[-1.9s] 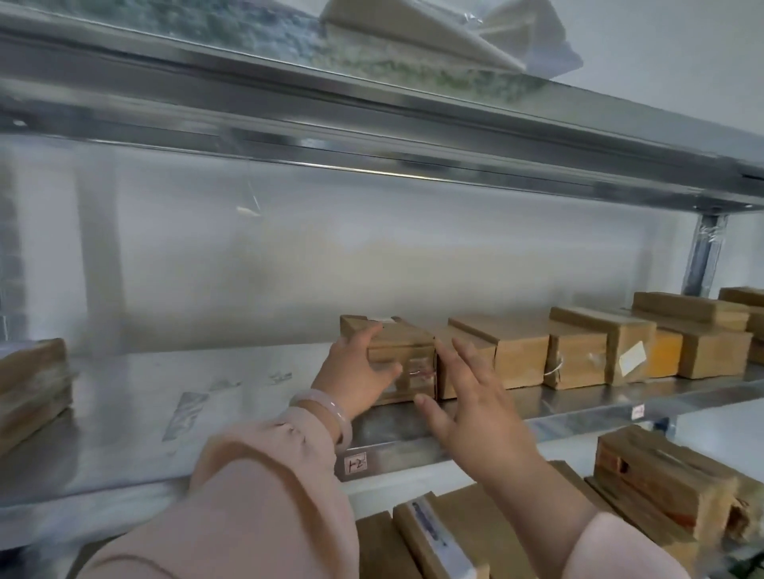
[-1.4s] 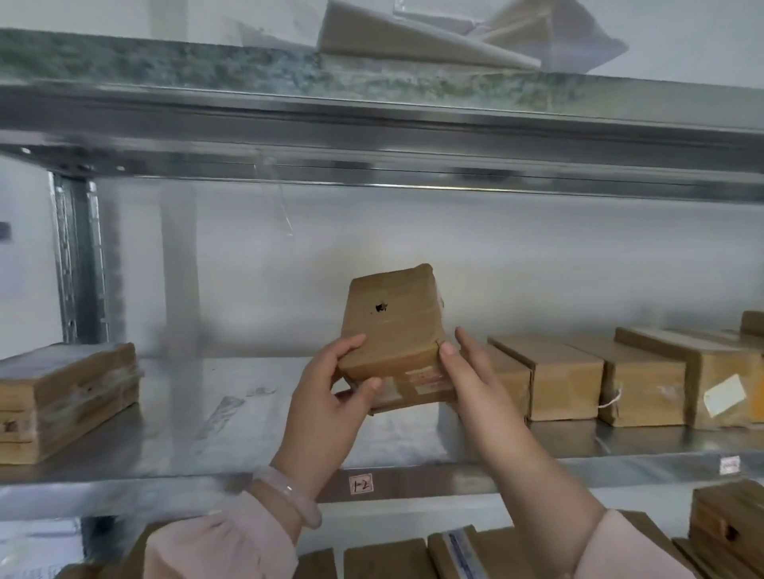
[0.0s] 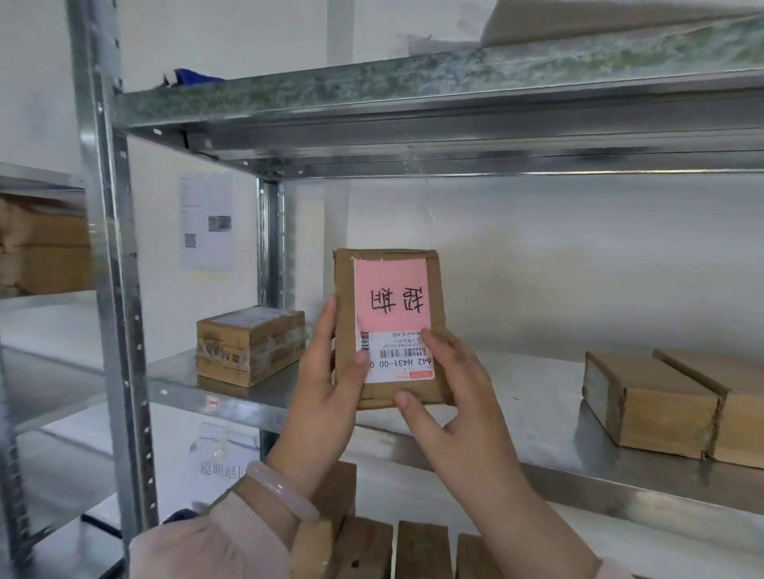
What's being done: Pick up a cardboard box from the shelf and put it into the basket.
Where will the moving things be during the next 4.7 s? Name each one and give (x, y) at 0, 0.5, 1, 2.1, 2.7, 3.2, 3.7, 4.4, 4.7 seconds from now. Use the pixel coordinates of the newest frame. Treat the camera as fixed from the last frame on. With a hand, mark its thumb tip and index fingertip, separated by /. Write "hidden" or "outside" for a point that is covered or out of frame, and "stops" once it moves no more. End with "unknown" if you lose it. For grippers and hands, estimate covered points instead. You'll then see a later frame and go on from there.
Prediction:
small cardboard box with pink note and barcode label: (392, 327) (162, 435) outside outside outside (135, 545) hidden hidden hidden
left hand: (366, 347)/(340, 294) (122, 486)/(128, 435) outside outside outside outside/(116, 556) (7, 578)/(55, 532) outside/(263, 540) outside/(484, 463)
right hand: (399, 396)/(421, 331) (120, 536)/(167, 440) outside outside outside outside/(124, 563) outside/(66, 554) outside outside

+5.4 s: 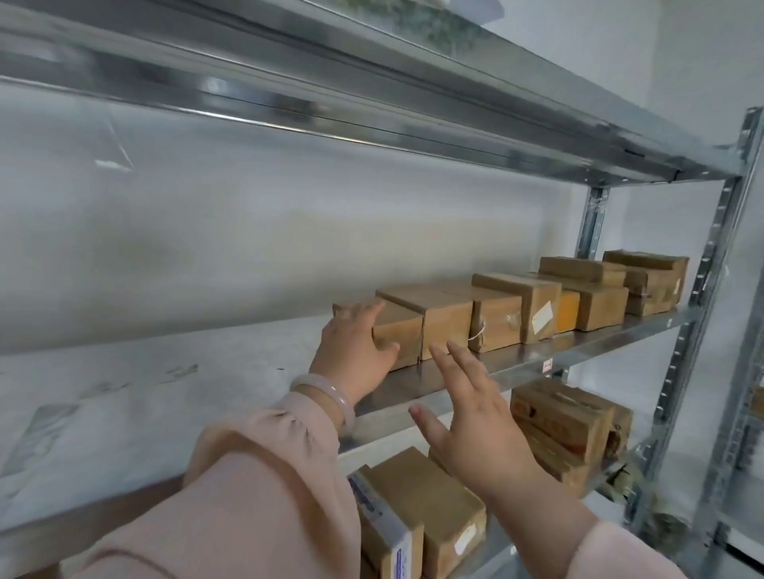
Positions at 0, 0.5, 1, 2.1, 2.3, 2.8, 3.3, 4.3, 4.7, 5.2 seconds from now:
small cardboard box with white label: (389, 332) (378, 304) (320, 320) (256, 357) stops
cardboard box with blue note and handwritten number: (432, 319) (432, 319) (432, 319) (432, 319) (426, 321) (409, 287) (389, 284) (354, 325) (79, 566) hidden
left hand: (395, 340)/(382, 297) (368, 321)/(354, 282) (299, 305)/(282, 286) (404, 302)/(394, 276) (441, 307)/(423, 286) (426, 302)/(416, 273) (408, 289)/(396, 290) (392, 355)/(348, 296) outside unknown
right hand: (411, 403)/(434, 336) (414, 319)/(416, 289) (363, 321)/(360, 282) (431, 307)/(427, 279) (463, 306)/(464, 279) (486, 280)/(476, 262) (488, 286)/(480, 251) (408, 377)/(434, 300) outside/(190, 501) unknown

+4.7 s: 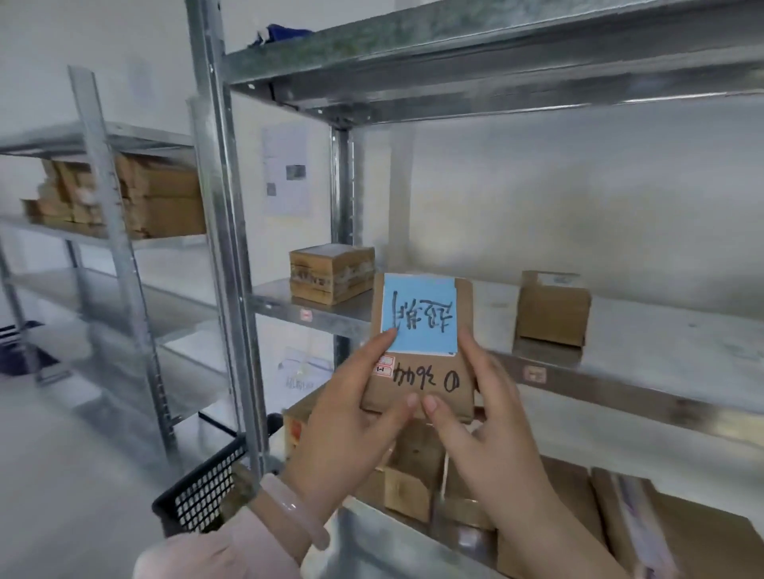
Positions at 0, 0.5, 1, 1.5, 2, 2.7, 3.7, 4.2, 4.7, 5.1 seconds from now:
cardboard box with blue note and handwritten number: (420, 346) (195, 446) (156, 462) (187, 465) (244, 447) (260, 443) (260, 443) hidden hidden hidden
left hand: (415, 396)/(392, 330) (162, 484)/(159, 435) (133, 479)/(133, 449) (169, 475)/(176, 450) (230, 442)/(238, 430) (221, 433)/(230, 422) (310, 509)/(343, 447) (581, 450)/(605, 375) outside outside
right hand: (424, 398)/(460, 328) (183, 488)/(203, 421) (153, 474)/(173, 429) (180, 465)/(204, 441) (221, 441)/(239, 421) (215, 448)/(239, 427) (272, 564)/(346, 506) (584, 494)/(672, 435) outside outside

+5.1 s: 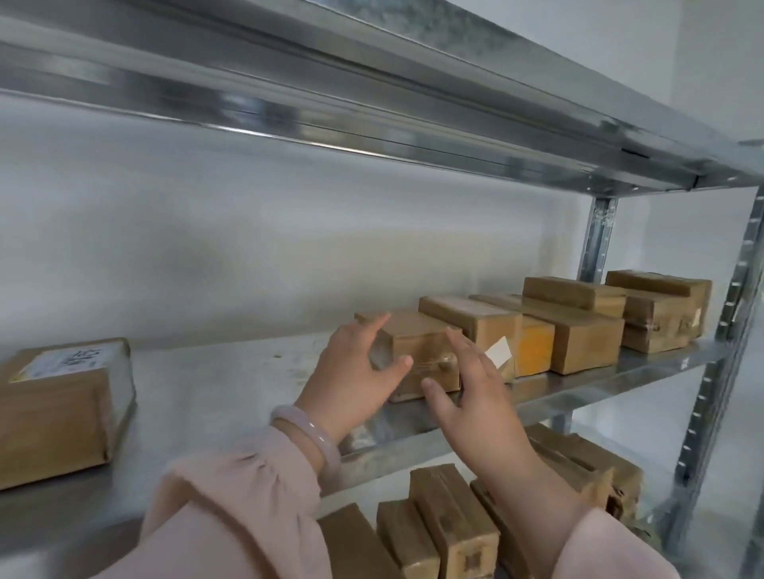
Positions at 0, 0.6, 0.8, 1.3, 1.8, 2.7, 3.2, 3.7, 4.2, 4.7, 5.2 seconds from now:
cardboard box with white label and loose clear tape: (412, 353) (377, 323) (379, 316) (324, 317) (274, 365) stops
cardboard box with pink note and white end sticker: (477, 334) (477, 334) (477, 334) (477, 334) (477, 334) (474, 335) (452, 316) (452, 314) (456, 324) (292, 551) hidden
left hand: (409, 356)/(390, 307) (366, 340)/(365, 314) (382, 316)/(356, 315) (287, 335)/(300, 329) (263, 335)/(254, 320) (486, 320)/(469, 303) (441, 312)/(411, 299) (443, 321)/(417, 302) (450, 349)/(434, 307) outside/(178, 577) unknown
right hand: (423, 378)/(447, 325) (449, 331)/(444, 306) (414, 334)/(430, 292) (382, 331)/(387, 291) (335, 355)/(328, 311) (505, 331)/(508, 296) (502, 322)/(505, 288) (482, 343)/(488, 302) (507, 350)/(513, 300) outside/(372, 559) unknown

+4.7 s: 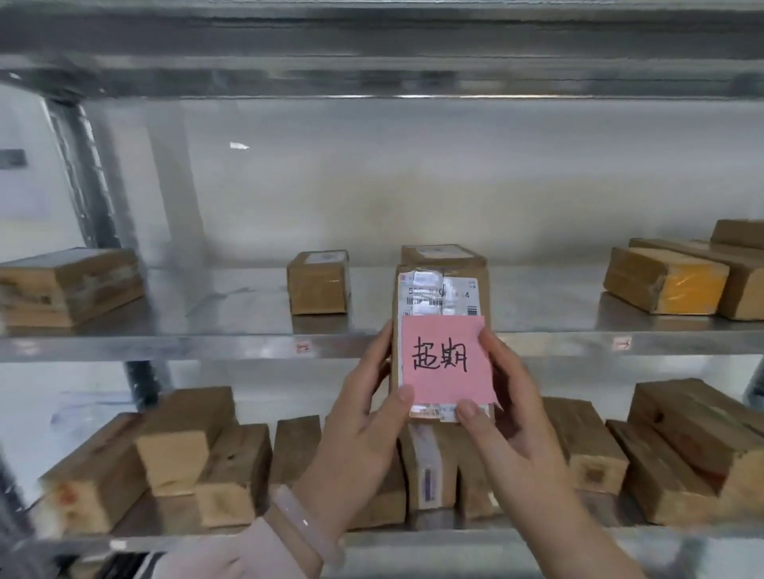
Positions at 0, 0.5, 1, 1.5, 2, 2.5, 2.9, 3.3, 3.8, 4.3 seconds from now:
cardboard box with pink note and white end sticker: (442, 344) outside outside outside outside outside outside outside outside hidden
left hand: (417, 385)/(397, 321) outside outside outside outside outside outside outside outside outside/(383, 511)
right hand: (457, 405)/(484, 336) outside outside outside outside outside outside outside outside outside

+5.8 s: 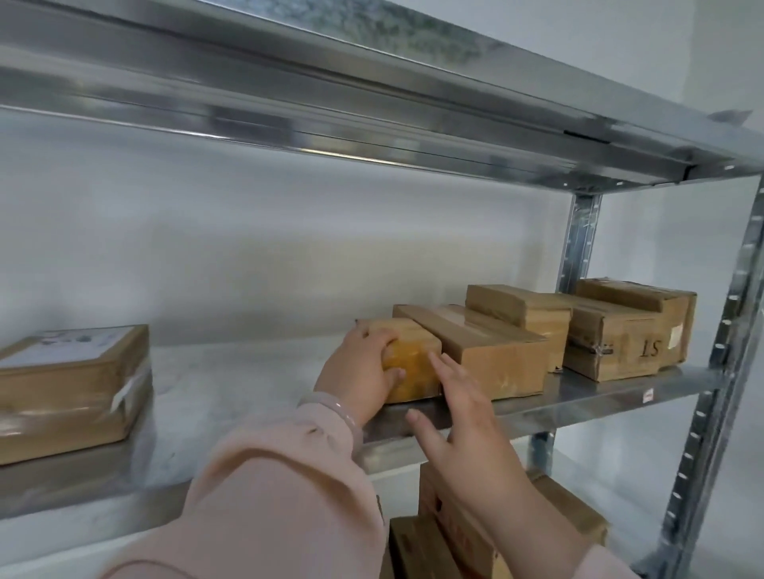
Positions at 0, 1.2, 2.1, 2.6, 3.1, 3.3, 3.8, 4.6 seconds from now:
small orange-ended cardboard box: (401, 359) (272, 381) (261, 373) (261, 373) (261, 373) (261, 373) (261, 373) hidden
large flat cardboard box with yellow note: (480, 350) (480, 350) (484, 346) (491, 318) (498, 281) (477, 283) (467, 290) (315, 403)
left hand: (402, 366)/(397, 330) (248, 341)/(251, 319) (473, 330)/(444, 304) (478, 335)/(459, 317) (528, 328)/(458, 299) (470, 328)/(446, 287) (449, 334)/(423, 297) outside/(260, 475)
right hand: (407, 410)/(428, 347) (274, 376)/(280, 337) (521, 333)/(537, 311) (547, 317)/(540, 313) (528, 336)/(536, 294) (515, 336)/(522, 299) (512, 330)/(528, 289) (377, 497)/(415, 382)

